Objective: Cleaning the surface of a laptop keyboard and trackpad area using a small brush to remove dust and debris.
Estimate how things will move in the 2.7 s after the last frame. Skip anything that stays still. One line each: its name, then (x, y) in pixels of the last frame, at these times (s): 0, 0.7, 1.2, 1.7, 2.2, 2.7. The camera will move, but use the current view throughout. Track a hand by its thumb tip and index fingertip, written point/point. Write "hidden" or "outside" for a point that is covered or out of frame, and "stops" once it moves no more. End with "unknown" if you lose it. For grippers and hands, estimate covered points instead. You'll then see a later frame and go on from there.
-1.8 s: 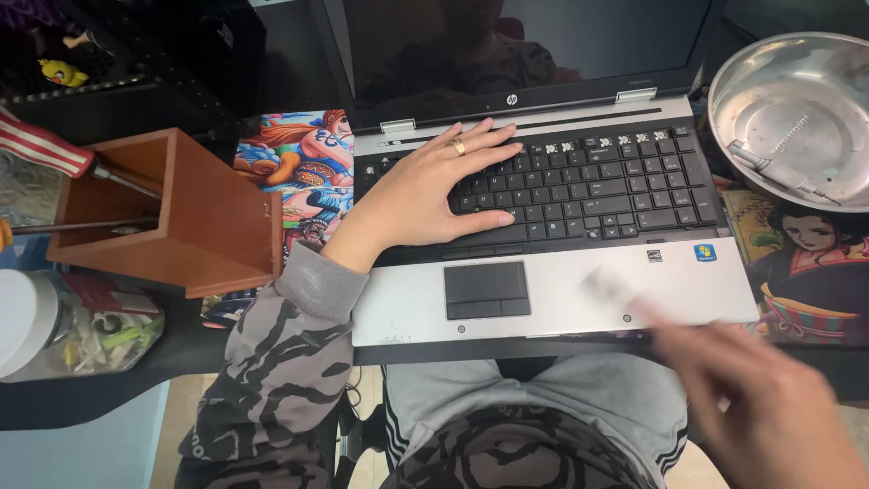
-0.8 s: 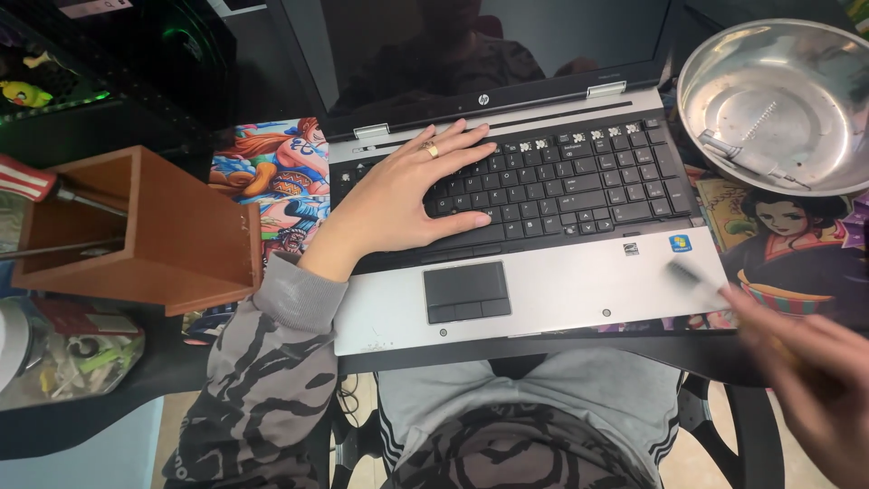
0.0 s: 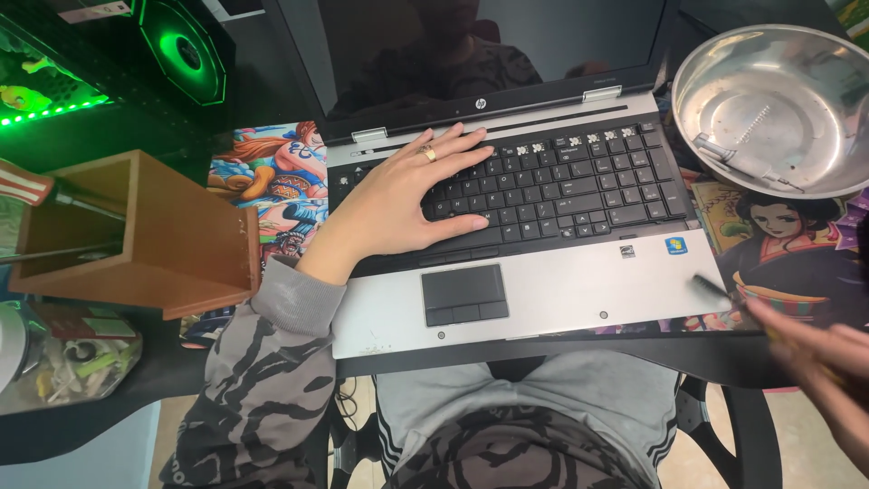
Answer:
black and yellow toothbrush: (736, 304) (751, 298) (716, 314) (651, 304) (598, 303) (549, 301)
right hand: (780, 346)/(752, 301) (797, 337)/(766, 291) (766, 339)/(725, 299) (699, 329)/(667, 286) (647, 341)/(613, 292) (600, 335)/(563, 286)

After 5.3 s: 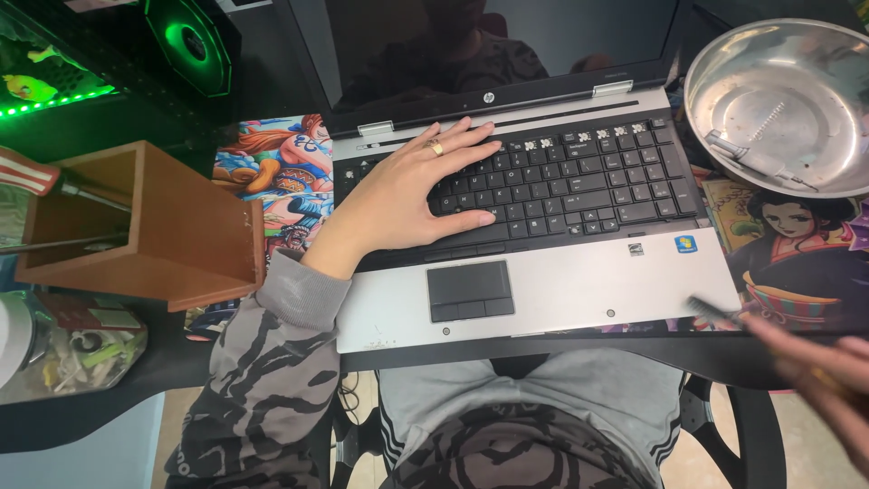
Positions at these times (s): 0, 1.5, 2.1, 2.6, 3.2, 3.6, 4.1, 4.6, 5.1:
black and yellow toothbrush: hidden (650, 329) (746, 305) (730, 308) (596, 237) (582, 171) (575, 141) (561, 150) (545, 158)

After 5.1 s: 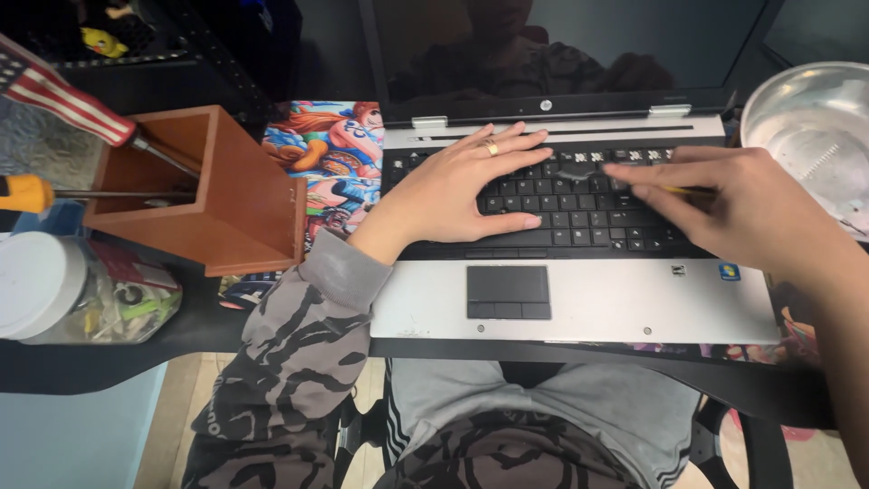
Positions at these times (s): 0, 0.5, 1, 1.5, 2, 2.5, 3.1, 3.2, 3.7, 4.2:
black and yellow toothbrush: (599, 173) (599, 180) (601, 208) (597, 225) (616, 211) (620, 196) (635, 178) (630, 191) (614, 187) (601, 176)
left hand: (535, 223)/(551, 152) (537, 223)/(554, 153) (537, 223)/(555, 152) (538, 224)/(554, 151) (537, 224)/(554, 151) (537, 223)/(555, 152) (537, 223)/(555, 151) (538, 223)/(555, 151) (536, 223)/(554, 150) (524, 203)/(540, 154)
right hand: (640, 198)/(606, 167) (643, 200)/(608, 175) (651, 228)/(604, 203) (648, 242)/(600, 215) (669, 229)/(623, 203) (667, 216)/(627, 186) (681, 199)/(648, 173) (678, 213)/(639, 187) (658, 206)/(618, 178) (641, 196)/(605, 171)

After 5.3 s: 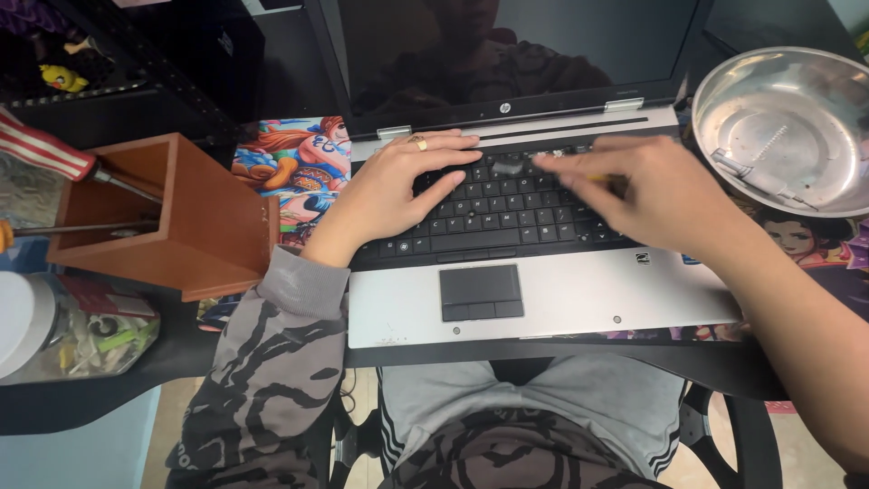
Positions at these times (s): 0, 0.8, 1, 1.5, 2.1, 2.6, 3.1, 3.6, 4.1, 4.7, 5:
black and yellow toothbrush: (532, 166) (520, 186) (518, 178) (500, 199) (505, 196) (503, 180) (498, 176) (488, 174) (489, 172) (494, 177) (494, 196)
left hand: (462, 175)/(480, 158) (462, 175)/(480, 158) (462, 175)/(480, 158) (461, 175)/(479, 158) (461, 174)/(479, 157) (458, 176)/(470, 161) (448, 164)/(455, 162) (447, 166)/(448, 166) stops
right hand: (567, 182)/(535, 163) (559, 199)/(520, 178) (554, 191)/(520, 169) (540, 211)/(500, 191) (545, 206)/(503, 189) (537, 193)/(505, 173) (534, 191)/(503, 170) (525, 188)/(487, 171) (525, 186)/(491, 167) (531, 189)/(496, 171) (533, 209)/(493, 190)

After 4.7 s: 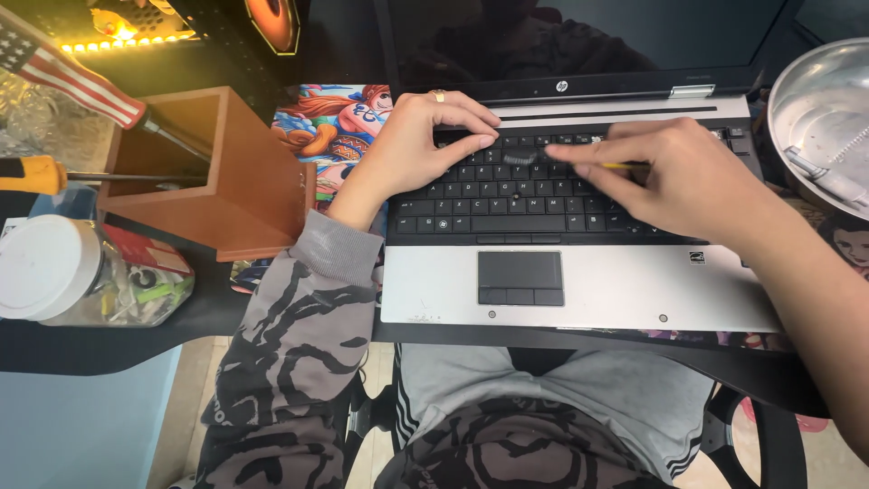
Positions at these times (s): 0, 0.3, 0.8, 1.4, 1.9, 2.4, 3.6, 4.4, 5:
black and yellow toothbrush: (545, 158) (544, 178) (535, 178) (531, 201) (528, 204) (561, 207) (600, 220) (618, 218) (626, 216)
right hand: (584, 174)/(548, 151) (584, 194)/(543, 171) (578, 191)/(537, 169) (575, 212)/(528, 194) (574, 216)/(527, 200) (608, 222)/(560, 200) (656, 228)/(605, 220) (675, 226)/(615, 208) (683, 222)/(631, 212)

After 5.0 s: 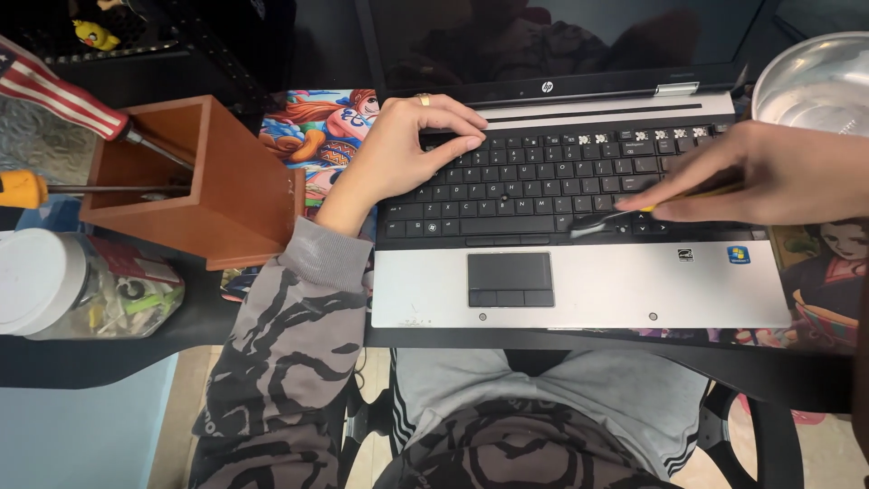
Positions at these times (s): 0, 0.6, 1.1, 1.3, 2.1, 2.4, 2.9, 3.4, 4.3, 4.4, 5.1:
black and yellow toothbrush: (614, 215) (577, 214) (553, 190) (551, 186) (545, 181) (546, 175) (549, 153) (541, 152) (531, 138) (531, 137) (544, 148)
right hand: (670, 220)/(618, 211) (628, 220)/(578, 210) (596, 207)/(553, 183) (593, 209)/(549, 185) (587, 196)/(545, 174) (588, 191)/(547, 168) (584, 171)/(553, 149) (577, 173)/(545, 149) (566, 155)/(540, 130) (564, 156)/(538, 132) (580, 166)/(549, 144)

